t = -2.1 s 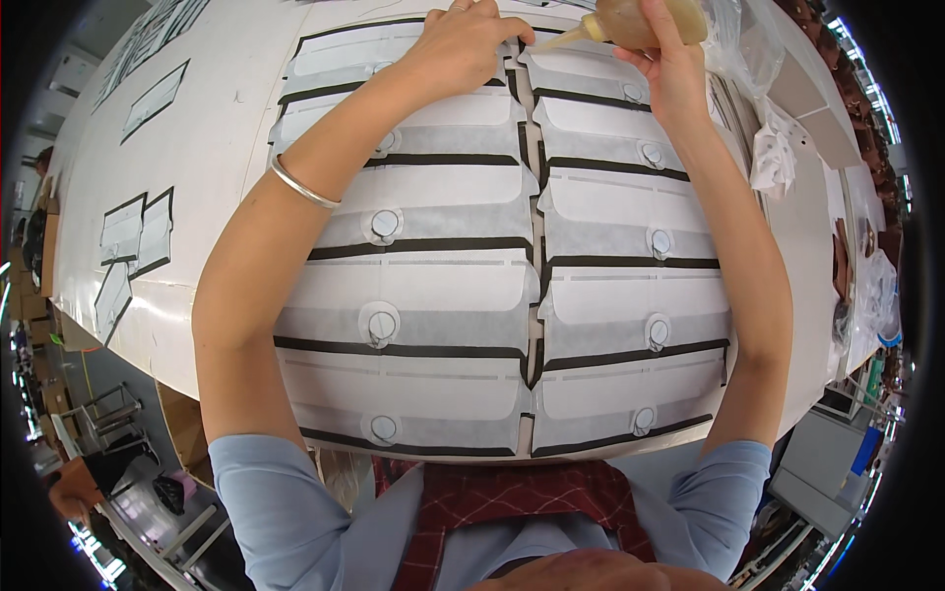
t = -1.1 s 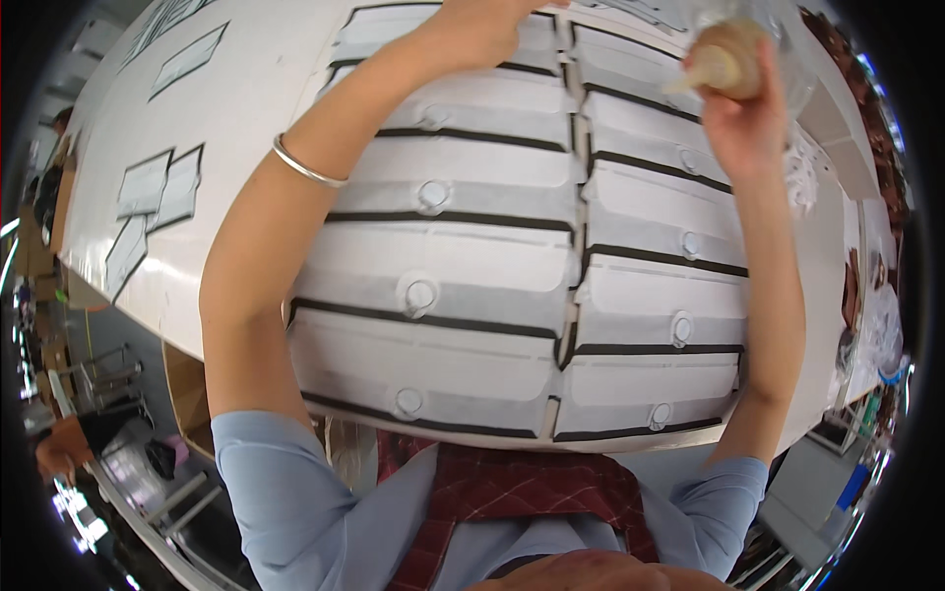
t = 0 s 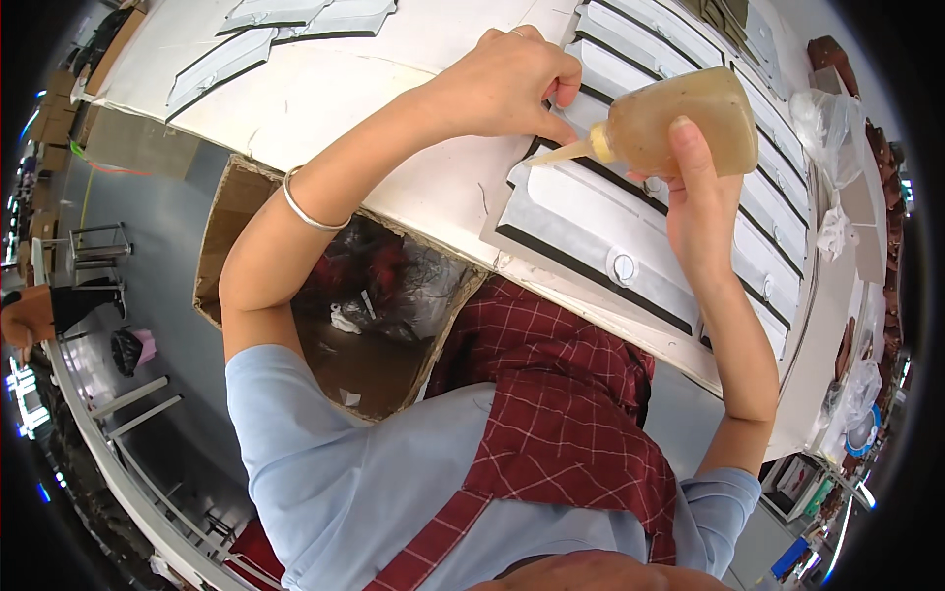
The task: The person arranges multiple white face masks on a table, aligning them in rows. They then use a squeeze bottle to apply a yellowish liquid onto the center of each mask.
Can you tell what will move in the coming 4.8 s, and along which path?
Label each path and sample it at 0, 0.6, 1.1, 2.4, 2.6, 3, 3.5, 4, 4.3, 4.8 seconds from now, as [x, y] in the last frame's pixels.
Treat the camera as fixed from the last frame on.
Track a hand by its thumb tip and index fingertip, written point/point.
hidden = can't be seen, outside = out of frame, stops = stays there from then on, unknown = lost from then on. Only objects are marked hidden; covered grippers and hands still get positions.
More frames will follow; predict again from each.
squeeze bottle of yellowish liquid: [676, 127] [661, 159] [705, 76] [694, 38] [690, 39] [687, 51] [734, 31] [682, 6] [679, 10] [687, 19]
left hand: [554, 132]/[545, 102] [564, 137]/[554, 100] [579, 67]/[553, 46] [586, 37]/[560, 15] [586, 43]/[563, 18] [586, 45]/[564, 19] outside [591, 10]/outside stops
right hand: [677, 117]/[659, 98] [675, 154]/[650, 127] [717, 61]/[697, 46] [704, 24]/[688, 20] [698, 23]/[684, 19] [693, 33]/[676, 28] [758, 21]/[727, 10] outside outside [690, 2]/[683, 2]

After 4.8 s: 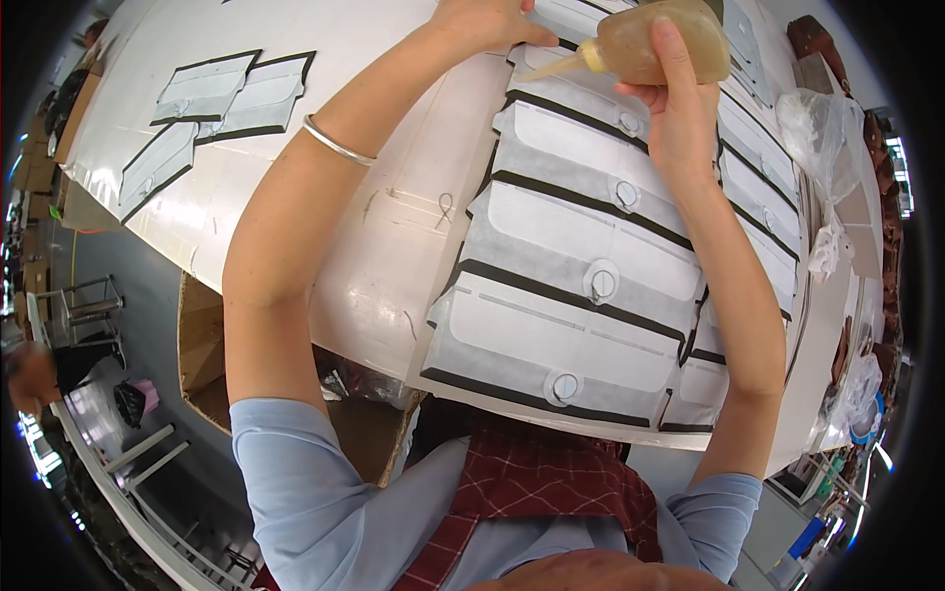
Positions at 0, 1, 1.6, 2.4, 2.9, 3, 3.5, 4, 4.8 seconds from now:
squeeze bottle of yellowish liquid: [659, 43] outside outside [872, 156] [831, 390] [816, 386] [802, 349] [792, 359] [813, 299]
left hand: [542, 42]/[514, 12] outside outside outside [740, 301]/[761, 271] [725, 355]/[752, 326] [701, 367]/[723, 330] [694, 366]/[717, 329] [712, 341]/[731, 308]
right hand: [663, 22]/[653, 18] outside outside unknown

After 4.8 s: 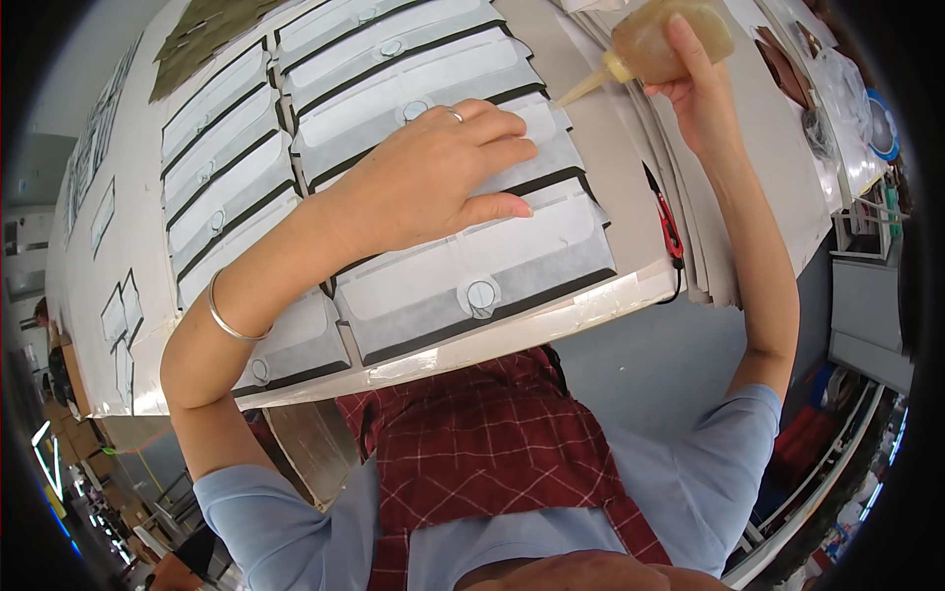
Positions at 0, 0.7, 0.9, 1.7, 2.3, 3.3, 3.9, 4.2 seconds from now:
squeeze bottle of yellowish liquid: [667, 38] [681, 64] [719, 28] outside outside outside outside outside
left hand: [517, 216]/[524, 156] [520, 223]/[524, 162] [519, 222]/[528, 161] [505, 175]/[509, 116] [494, 144]/[498, 95] [486, 97]/[481, 62] [466, 48]/[453, 23] [464, 56]/[449, 31]
right hand: [682, 25]/[651, 17] [708, 50]/[662, 43] [749, 17]/[688, 3] outside outside outside outside outside

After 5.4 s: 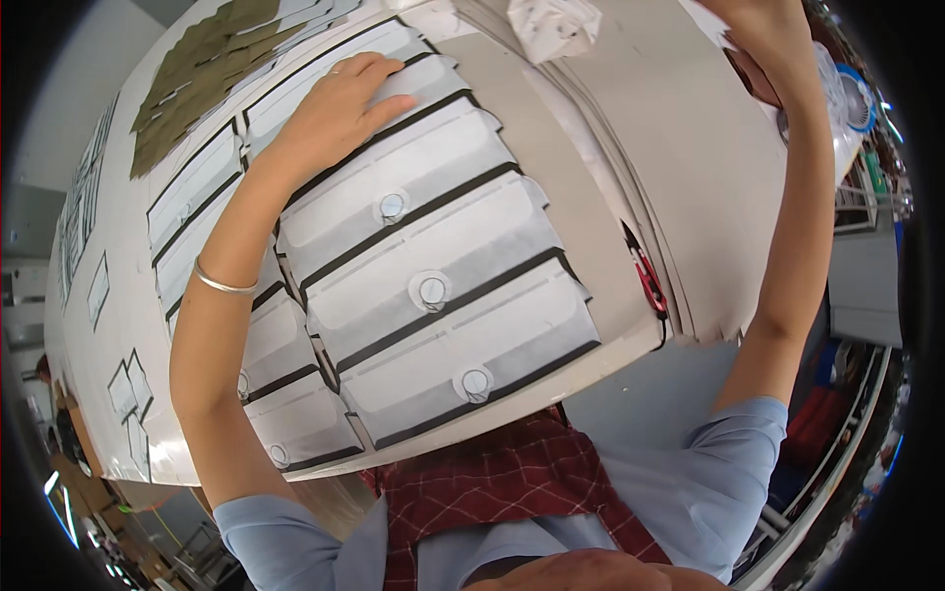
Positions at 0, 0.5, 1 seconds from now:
left hand: [410, 101]/[399, 68] [499, 203]/[518, 152] [418, 325]/[435, 274]
right hand: outside [652, 104]/[647, 95] [544, 174]/[518, 114]

